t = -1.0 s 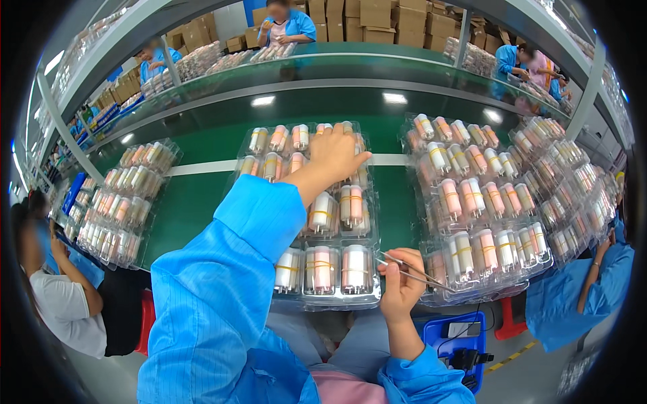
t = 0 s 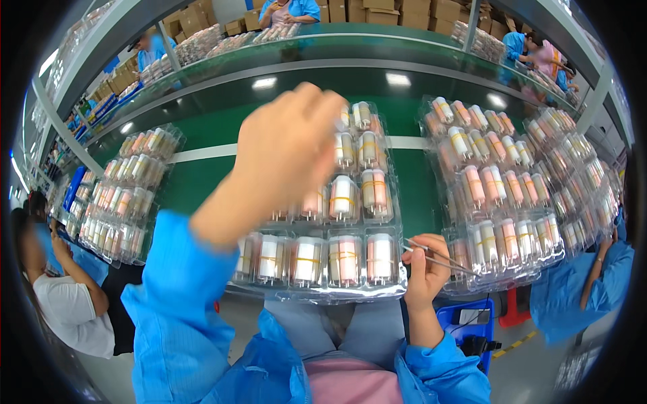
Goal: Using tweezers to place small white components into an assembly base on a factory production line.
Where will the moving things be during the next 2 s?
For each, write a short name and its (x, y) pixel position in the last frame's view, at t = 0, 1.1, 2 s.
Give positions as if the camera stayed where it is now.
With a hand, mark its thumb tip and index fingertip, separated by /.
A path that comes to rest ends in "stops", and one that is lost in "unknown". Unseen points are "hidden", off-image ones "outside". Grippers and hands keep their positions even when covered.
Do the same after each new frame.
metal tweezers: (440, 259) (422, 326) (370, 359)
left hand: (321, 141)/(330, 115) (350, 353)/(340, 335) (349, 365)/(337, 352)
right hand: (416, 249)/(415, 238) (411, 325)/(402, 307) (333, 363)/(331, 352)

